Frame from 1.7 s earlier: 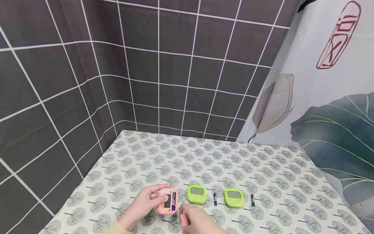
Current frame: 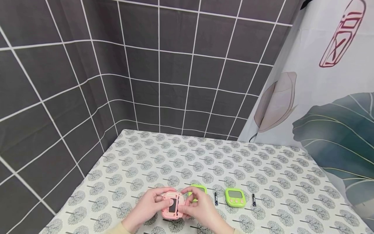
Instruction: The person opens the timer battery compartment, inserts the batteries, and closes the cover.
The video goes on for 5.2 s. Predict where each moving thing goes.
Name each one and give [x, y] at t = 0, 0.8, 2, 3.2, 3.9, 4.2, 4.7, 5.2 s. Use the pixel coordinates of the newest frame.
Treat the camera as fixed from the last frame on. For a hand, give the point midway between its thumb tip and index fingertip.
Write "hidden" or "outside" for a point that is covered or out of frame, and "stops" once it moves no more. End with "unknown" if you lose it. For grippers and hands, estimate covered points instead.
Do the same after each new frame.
pink timer: [172, 205] [175, 209] [177, 207] [177, 203] [182, 202] [180, 201] stops
left hand: [176, 197] [179, 202] [182, 199] [179, 199] [180, 199] [182, 202] stops
right hand: [181, 203] [184, 210] [186, 208] [185, 205] [184, 207] [183, 209] [182, 212] [179, 212]

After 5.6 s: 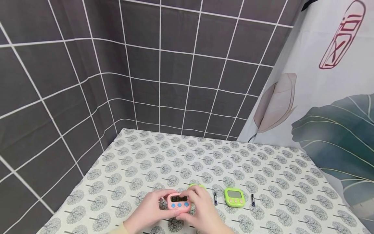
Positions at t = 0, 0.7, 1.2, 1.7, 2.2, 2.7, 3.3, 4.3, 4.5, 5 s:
pink timer: [179, 202] [177, 200] [175, 198] [173, 193] [171, 189] [169, 190] [168, 188] [168, 189] [168, 189] [166, 188]
left hand: [182, 204] [177, 202] [175, 200] [171, 194] [170, 191] [168, 191] [167, 192] [167, 192] [168, 190] [178, 189]
right hand: [179, 209] [181, 202] [181, 201] [178, 196] [176, 193] [175, 194] [175, 193] [179, 189] [184, 189] [195, 188]

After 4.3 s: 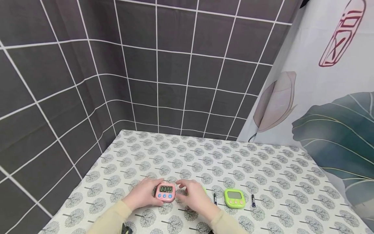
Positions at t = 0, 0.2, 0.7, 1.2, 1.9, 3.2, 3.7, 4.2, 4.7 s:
left hand: [166, 193] [167, 191] [177, 190] [186, 192] [193, 194] [196, 197] stops
right hand: [178, 191] [183, 191] [194, 190] [201, 192] [202, 196] [201, 196] [203, 190] [201, 192] [200, 192]

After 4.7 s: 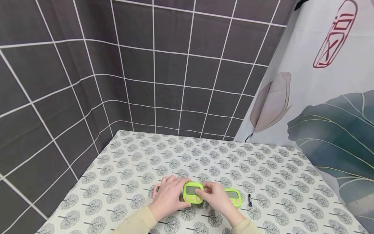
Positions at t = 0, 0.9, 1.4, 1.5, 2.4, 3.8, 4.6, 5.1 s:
left hand: [194, 194] [194, 187] [191, 184] [192, 185] [191, 192] [191, 191] [191, 190] [191, 194]
right hand: [198, 192] [196, 192] [195, 195] [195, 196] [192, 197] [189, 200] [186, 204] [193, 193]

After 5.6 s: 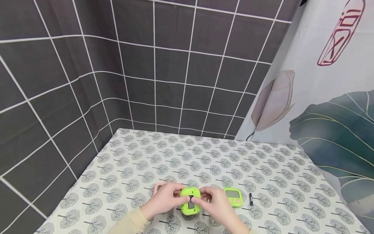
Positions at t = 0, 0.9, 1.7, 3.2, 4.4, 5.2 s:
green battery cover: hidden [197, 205] [199, 204] [198, 205] [205, 227] [204, 227]
right hand: [195, 198] [196, 204] [197, 203] [199, 201] [206, 225] [204, 225]

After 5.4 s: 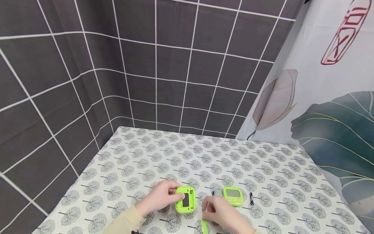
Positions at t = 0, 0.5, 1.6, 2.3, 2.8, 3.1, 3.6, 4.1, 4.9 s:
black battery: [213, 193] [213, 193] [213, 196] [213, 198] [210, 199] [205, 200] [200, 201] [196, 205] [192, 209]
right hand: [204, 216] [207, 195] [209, 200] [214, 202] [210, 200] [205, 200] [201, 204] [197, 211] [193, 216]

